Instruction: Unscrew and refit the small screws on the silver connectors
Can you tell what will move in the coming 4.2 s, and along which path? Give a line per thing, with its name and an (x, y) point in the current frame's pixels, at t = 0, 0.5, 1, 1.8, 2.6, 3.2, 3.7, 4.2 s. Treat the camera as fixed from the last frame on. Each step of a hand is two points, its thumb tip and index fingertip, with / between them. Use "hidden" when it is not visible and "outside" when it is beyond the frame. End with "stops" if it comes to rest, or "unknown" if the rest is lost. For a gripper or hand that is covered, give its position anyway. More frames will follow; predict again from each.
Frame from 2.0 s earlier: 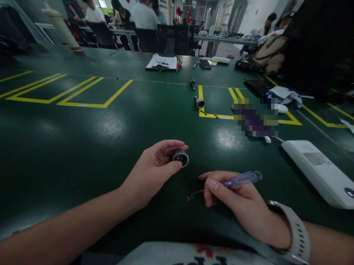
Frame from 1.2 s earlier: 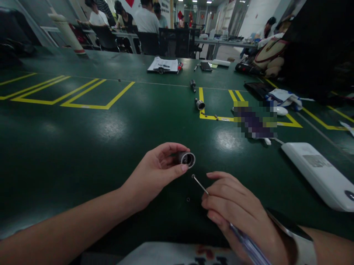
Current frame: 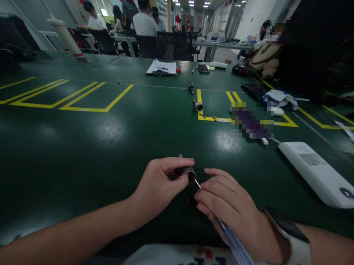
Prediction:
silver cylindrical connector: (188, 173) (182, 158) (182, 157) (191, 171) (178, 154) (164, 120) (165, 123) (165, 126)
screwdriver with clear purple handle: (226, 229) (227, 187) (220, 223) (230, 223) (238, 190) (196, 122) (187, 129) (183, 125)
small metal nut: (188, 200) (188, 200) (186, 180) hidden hidden hidden hidden hidden
left hand: (192, 176)/(197, 165) (186, 165)/(184, 149) (186, 162)/(182, 148) (192, 176)/(200, 164) (183, 164)/(186, 144) (175, 126)/(168, 119) (173, 127)/(167, 128) (172, 127)/(168, 129)
right hand: (200, 204)/(194, 208) (203, 188)/(204, 208) (197, 207)/(191, 212) (202, 203)/(196, 207) (209, 180)/(201, 185) (183, 120)/(185, 122) (176, 126)/(174, 129) (184, 120)/(181, 124)

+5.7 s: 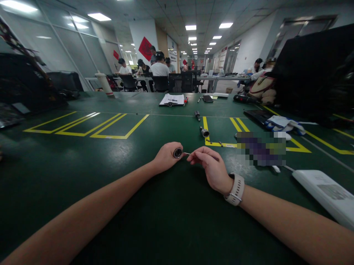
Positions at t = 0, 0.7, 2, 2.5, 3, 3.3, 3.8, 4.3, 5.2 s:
right hand: (196, 153)/(192, 157) (195, 154)/(191, 158) (197, 152)/(195, 157) (198, 151)/(196, 156) (202, 150)/(200, 156) (197, 153)/(195, 157) (200, 153)/(199, 158) (192, 157)/(189, 163) (197, 151)/(193, 157)

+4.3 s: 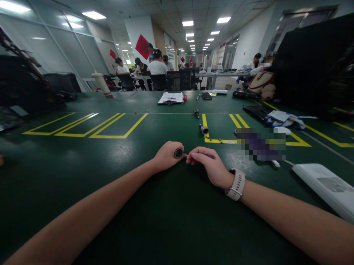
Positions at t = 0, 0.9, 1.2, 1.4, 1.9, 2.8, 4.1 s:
right hand: (191, 154)/(188, 160) (196, 148)/(192, 155) (192, 154)/(189, 161) (194, 151)/(191, 157) (194, 152)/(190, 159) (195, 151)/(191, 157) (200, 150)/(198, 158)

